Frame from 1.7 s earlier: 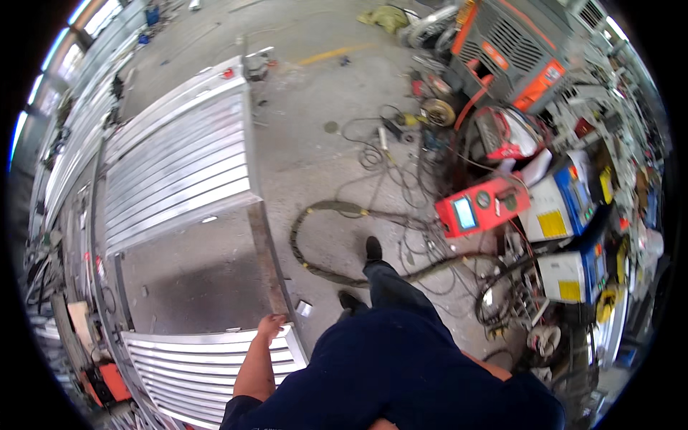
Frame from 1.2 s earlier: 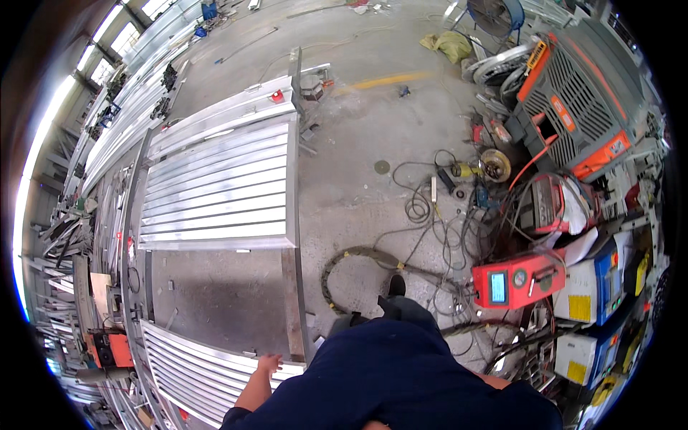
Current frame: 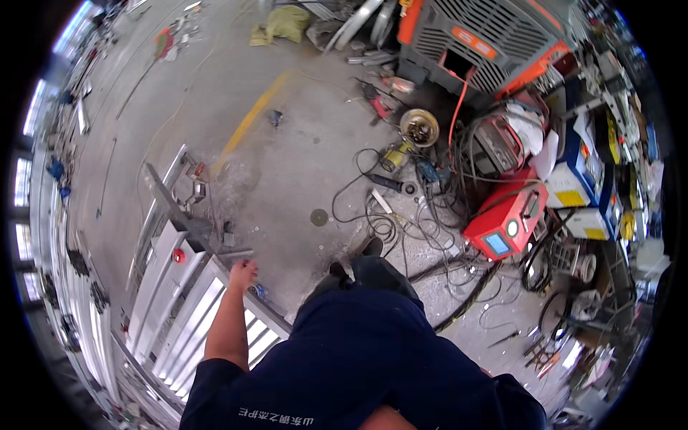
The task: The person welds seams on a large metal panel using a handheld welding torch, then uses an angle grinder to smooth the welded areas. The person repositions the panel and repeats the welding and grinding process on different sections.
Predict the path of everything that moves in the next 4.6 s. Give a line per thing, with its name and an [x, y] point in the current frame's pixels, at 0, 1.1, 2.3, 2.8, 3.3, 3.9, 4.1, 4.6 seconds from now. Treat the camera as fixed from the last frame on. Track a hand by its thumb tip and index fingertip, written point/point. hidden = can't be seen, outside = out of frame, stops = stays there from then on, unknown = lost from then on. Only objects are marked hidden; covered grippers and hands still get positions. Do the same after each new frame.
black and silver angle grinder: [391, 184] [395, 185] [348, 263] [259, 252] [193, 230] [219, 257] [221, 257] [222, 251]
left hand: [255, 262]/[255, 265] [386, 190]/[388, 179] [353, 294]/[348, 290] [278, 310]/[267, 280] [229, 259]/[232, 252] [210, 254]/[224, 241] [210, 254]/[220, 241] [213, 247]/[220, 236]
right hand: [426, 288]/[426, 289] [326, 317]/[319, 325] [351, 265]/[339, 265] [246, 226]/[249, 234] [201, 235]/[199, 229] [225, 253]/[222, 246] [225, 252]/[222, 247] [224, 246]/[220, 242]

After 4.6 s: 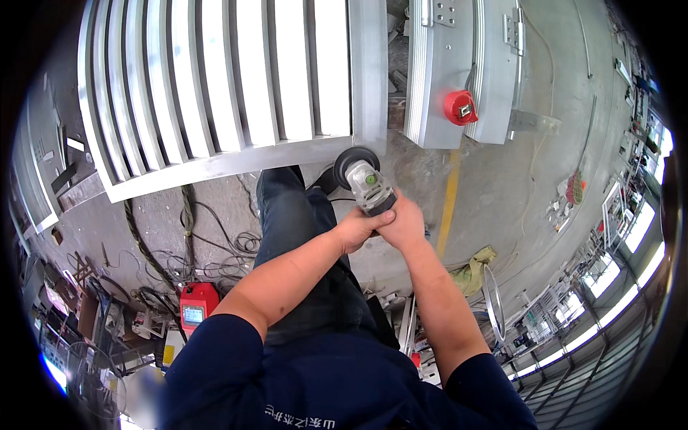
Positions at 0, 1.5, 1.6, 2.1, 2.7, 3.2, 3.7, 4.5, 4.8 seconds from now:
left hand: [392, 213]/[393, 204] [395, 206]/[394, 200] [396, 202]/[396, 195] [398, 204]/[397, 199] [397, 201]/[397, 195] [398, 201]/[398, 196] [398, 202]/[397, 197] [394, 213]/[392, 207] [393, 214]/[393, 210]

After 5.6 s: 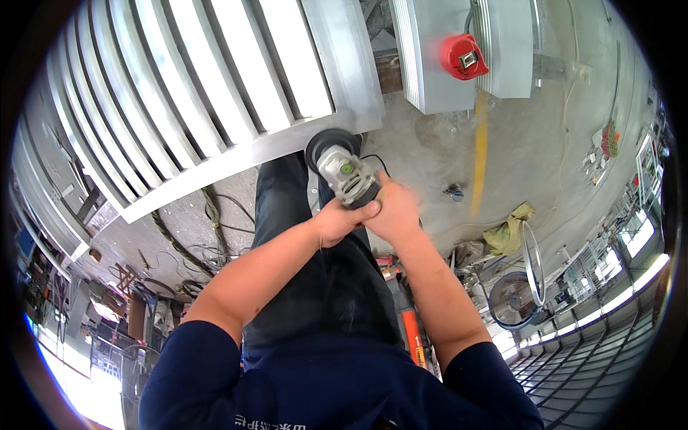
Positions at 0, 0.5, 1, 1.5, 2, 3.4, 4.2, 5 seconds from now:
black and silver angle grinder: [351, 182] [344, 180] [346, 179] [349, 172] [350, 174] [365, 179] [345, 160] [253, 236]
left hand: [378, 205]/[379, 194] [369, 206]/[369, 196] [375, 200]/[376, 191] [373, 197]/[375, 190] [376, 199]/[378, 190] [394, 199]/[397, 189] [366, 192]/[366, 184] [268, 266]/[276, 247]
right hand: [363, 203]/[377, 187] [351, 202]/[367, 186] [358, 197]/[372, 184] [358, 196]/[374, 181] [361, 200]/[375, 183] [379, 201]/[392, 182] [353, 189]/[369, 180] [261, 259]/[270, 243]

